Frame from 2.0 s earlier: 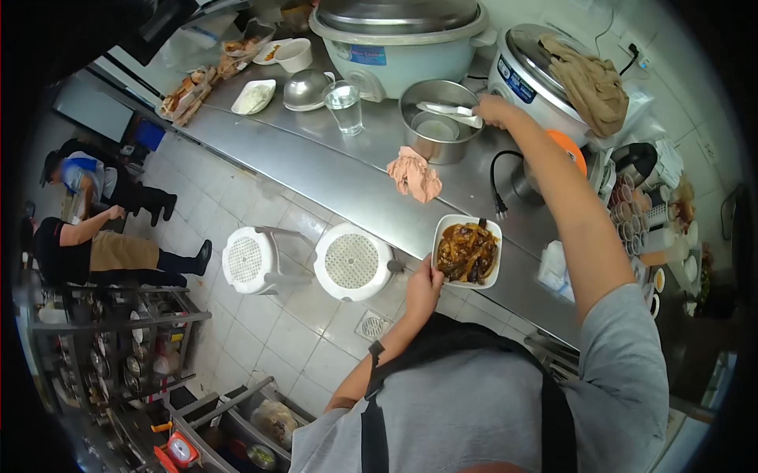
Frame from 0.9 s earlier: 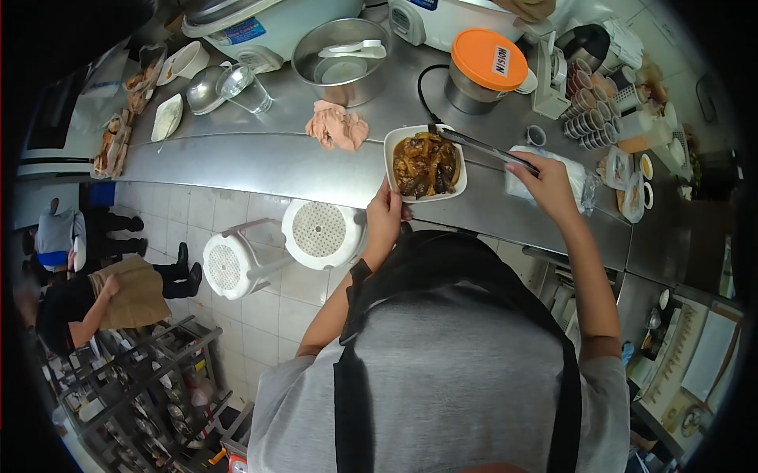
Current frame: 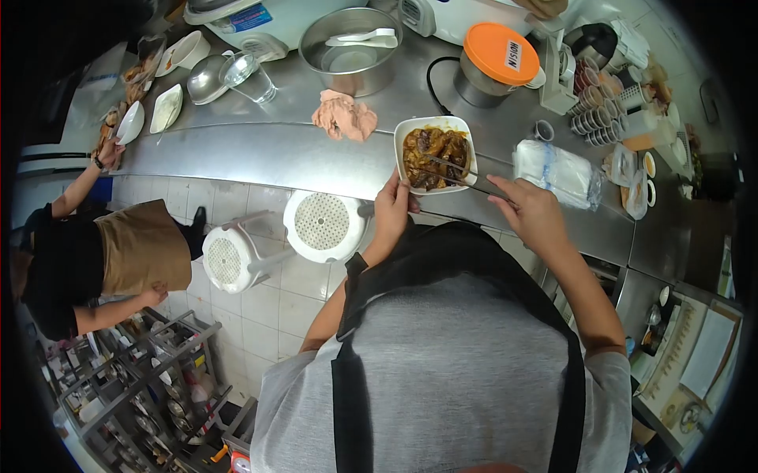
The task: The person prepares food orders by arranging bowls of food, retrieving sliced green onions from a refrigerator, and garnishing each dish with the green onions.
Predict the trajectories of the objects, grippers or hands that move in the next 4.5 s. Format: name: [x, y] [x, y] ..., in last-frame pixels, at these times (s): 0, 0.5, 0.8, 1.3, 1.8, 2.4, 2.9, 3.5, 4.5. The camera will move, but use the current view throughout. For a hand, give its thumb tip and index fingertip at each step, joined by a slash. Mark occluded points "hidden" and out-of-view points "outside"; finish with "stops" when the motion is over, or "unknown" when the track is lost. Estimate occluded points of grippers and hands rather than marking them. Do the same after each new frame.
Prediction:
square white bowl of braised eggplant: [435, 155] [436, 155] [436, 155] [435, 159] [447, 167] [621, 278] [630, 308] stops
metal tongs: [471, 181] [502, 173] [508, 164] outside outside hidden hidden hidden hidden
blue cloth: hidden [628, 348] [628, 348] [628, 348] [628, 348] [635, 332] [633, 347] [653, 308] [636, 334]
left hand: [406, 180]/[404, 165] [406, 181]/[405, 165] [407, 181]/[405, 165] [408, 188]/[403, 161] [407, 191]/[414, 162] [611, 268]/[615, 264] [629, 292]/[629, 289] [640, 291]/[633, 287] [640, 292]/[641, 293]
right hand: [497, 202]/[497, 181] [521, 193]/[523, 177] [530, 188]/[530, 172] outside [426, 18]/[422, 0] [629, 336]/[632, 335] [640, 338]/[637, 344] [650, 305]/[650, 307] [640, 312]/[640, 313]

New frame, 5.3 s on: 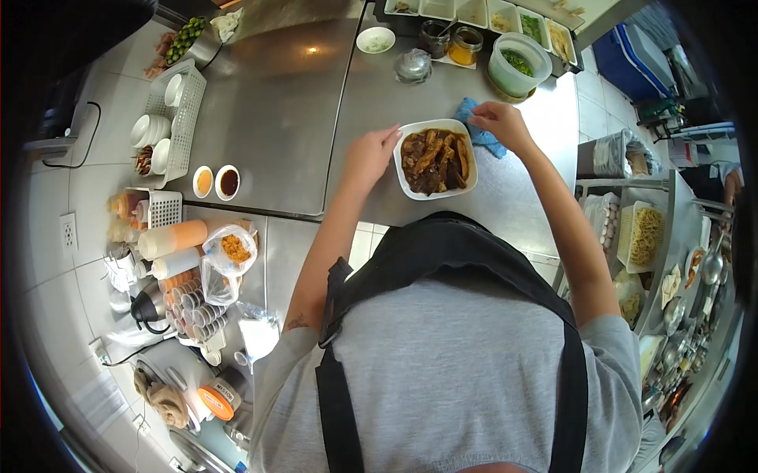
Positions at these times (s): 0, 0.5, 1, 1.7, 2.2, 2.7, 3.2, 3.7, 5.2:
square white bowl of braised eggplant: [435, 160] [437, 161] [435, 162] [434, 161] [432, 154] [436, 113] [441, 81] stops
blue cloth: [481, 128] [467, 119] [484, 136] [469, 122] [486, 140] [491, 178] stops
small metal oil spoon: [458, 46] [458, 46] [458, 46] [458, 46] [458, 46] [458, 46] [463, 41] [466, 42] [489, 62]
left hand: [397, 137]/[394, 128] [397, 142]/[398, 138] [393, 162]/[391, 156] [394, 172]/[400, 161] [403, 181]/[404, 171] [405, 134]/[406, 129] [413, 101]/[412, 98] [414, 98]/[414, 95] [413, 94]/[416, 92]
right hand: [475, 123]/[475, 116] [465, 131]/[472, 127] [495, 150]/[494, 138] [468, 142]/[472, 135] [477, 157]/[481, 160] [483, 90]/[483, 77] [464, 33]/[469, 38] [478, 31]/[473, 32] [514, 59]/[502, 55]

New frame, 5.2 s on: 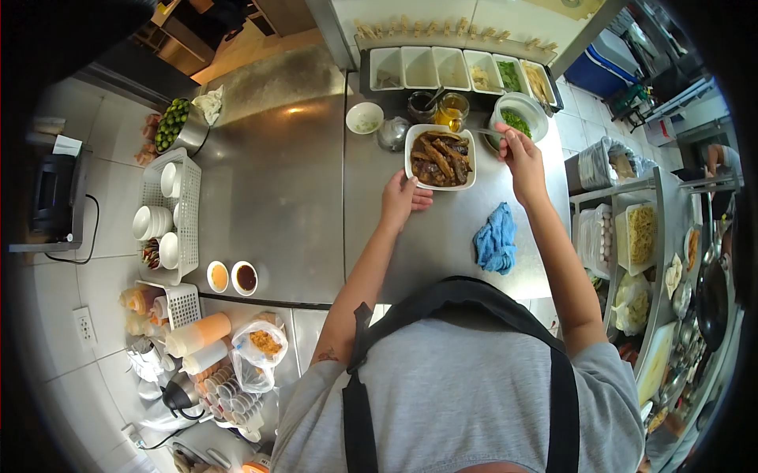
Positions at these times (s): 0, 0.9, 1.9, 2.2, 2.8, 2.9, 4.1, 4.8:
square white bowl of braised eggplant: [441, 157] [438, 160] [436, 163] [436, 163] [438, 158] [437, 158] [302, 198] [294, 181]
small metal oil spoon: [480, 131] [465, 101] [450, 113] [450, 113] [450, 113] [450, 113] [450, 113] hidden
small metal garnish spoon: [484, 82] [484, 82] [490, 80] [497, 78] [474, 152] [472, 155] hidden hidden
small wooden spoon: hidden hidden hidden hidden hidden hidden [363, 27] [294, 133]
left hand: [414, 177]/[414, 172] [414, 178]/[410, 174] [414, 176]/[412, 173] [413, 176]/[412, 173] [415, 178]/[413, 175] [415, 177]/[411, 174] [278, 228]/[283, 220] [267, 205]/[274, 202]
right hand: [507, 132]/[494, 129] [487, 97]/[482, 95] [507, 86]/[496, 80] [520, 83]/[508, 78] [494, 171]/[482, 155] [492, 175]/[482, 158] [331, 21]/[337, 19] [301, 136]/[316, 109]

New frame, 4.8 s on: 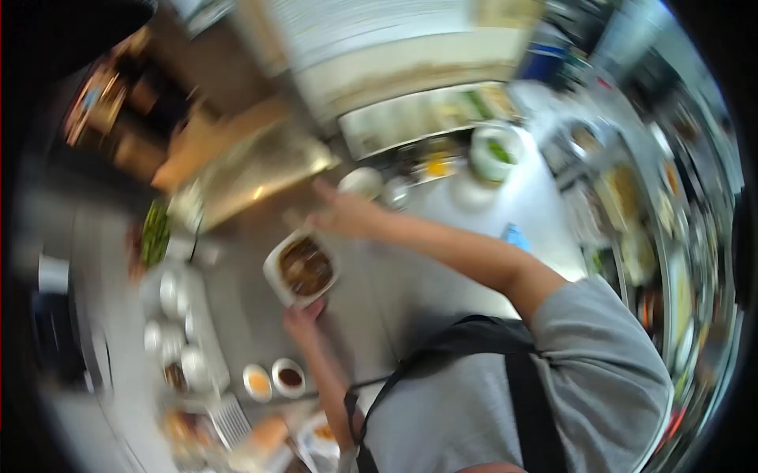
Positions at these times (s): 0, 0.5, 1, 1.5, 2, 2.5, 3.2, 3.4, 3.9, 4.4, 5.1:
square white bowl of braised eggplant: [303, 267] [259, 234] stops
small wooden spoon: [296, 221] [261, 194] stops
round plastic tub of sliced green onions: [496, 153] [496, 153] [497, 152] [477, 217] [399, 305] [369, 321] stops
paper order ticket: hidden hidden hidden hidden hidden hidden [383, 218] [452, 260] [457, 275] stops
left hand: [291, 300]/[294, 295] [264, 264]/[254, 265] [500, 159]/[474, 167] [475, 234]/[453, 228] [383, 338]/[381, 323] [140, 349]/[136, 332] [365, 240]/[350, 226] [460, 276]/[437, 258] [461, 289]/[435, 268] stops
right hand: [316, 225]/[319, 192] [537, 189]/[531, 186] [525, 137]/[506, 133] [513, 204]/[488, 202] [431, 291]/[417, 279] [404, 296]/[393, 284] [458, 247]/[438, 219] [455, 260]/[446, 224] [460, 266]/[450, 253] [459, 280]/[458, 277] [460, 278]/[459, 275]

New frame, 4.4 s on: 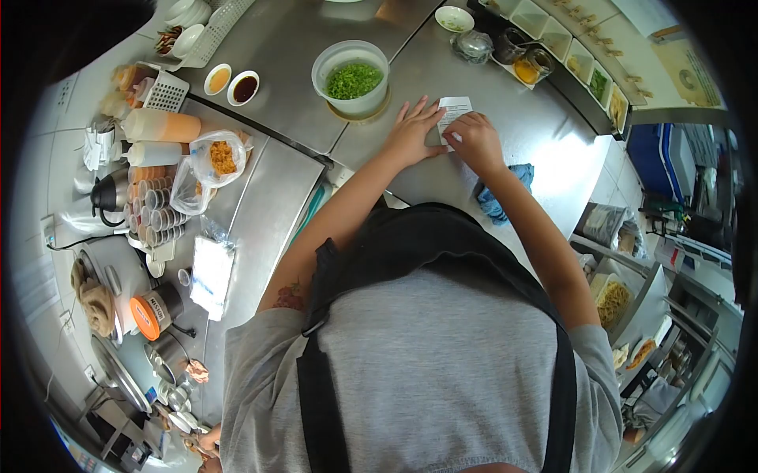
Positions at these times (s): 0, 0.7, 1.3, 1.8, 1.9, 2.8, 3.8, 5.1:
round plastic tub of sliced green onions: [352, 80] [352, 80] [352, 80] [352, 80] [352, 80] [352, 80] outside outside
small round white bowl with onion scraps: [454, 19] [454, 19] [454, 19] [454, 19] [454, 19] [454, 19] [453, 18] [435, 31]
left hand: [446, 151]/[445, 110] [445, 151]/[444, 107] [457, 135]/[456, 97] unknown
right hand: [453, 135]/[455, 133] [456, 136]/[458, 133] [495, 121]/[499, 118] [484, 121]/[486, 122] [484, 120]/[485, 121] [446, 32]/[462, 7] [443, 24]/[469, 11] [634, 102]/[642, 109]

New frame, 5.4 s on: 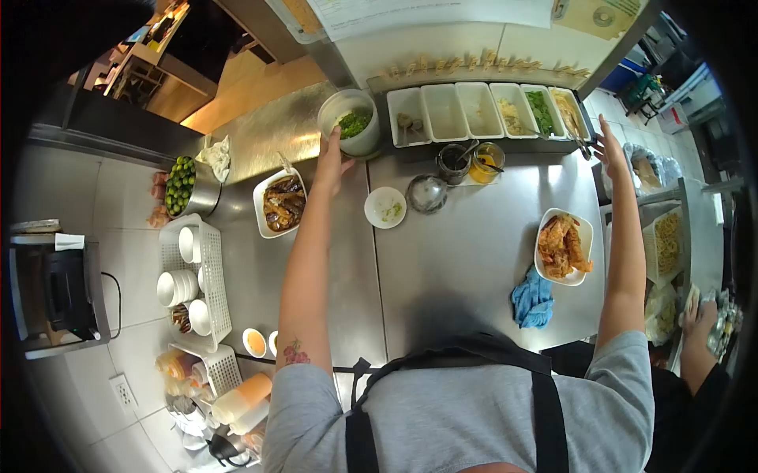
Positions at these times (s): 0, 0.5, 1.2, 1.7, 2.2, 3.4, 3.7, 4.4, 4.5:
blue cloth: [532, 298] [532, 298] [532, 298] [532, 298] [532, 298] [434, 262] [490, 250] [515, 333] [512, 334]
square white bowl of fried shrimp: [564, 247] [564, 247] [559, 242] [463, 276] [454, 289] [462, 287] [455, 290] [459, 303] [457, 302]
left hand: [337, 128]/[331, 128] [341, 127]/[327, 133] [537, 264]/[537, 262] [446, 313]/[452, 308] [442, 324]/[446, 317] [433, 275]/[433, 272] [426, 287]/[428, 283] [437, 334]/[424, 320] [440, 337]/[427, 321]
right hand: [601, 116]/[602, 125] [609, 124]/[606, 128] [595, 243]/[585, 238] [520, 289]/[521, 271] [488, 307]/[489, 295] [442, 265]/[439, 259] [478, 238]/[475, 231] [514, 326]/[511, 313] [513, 326]/[509, 308]

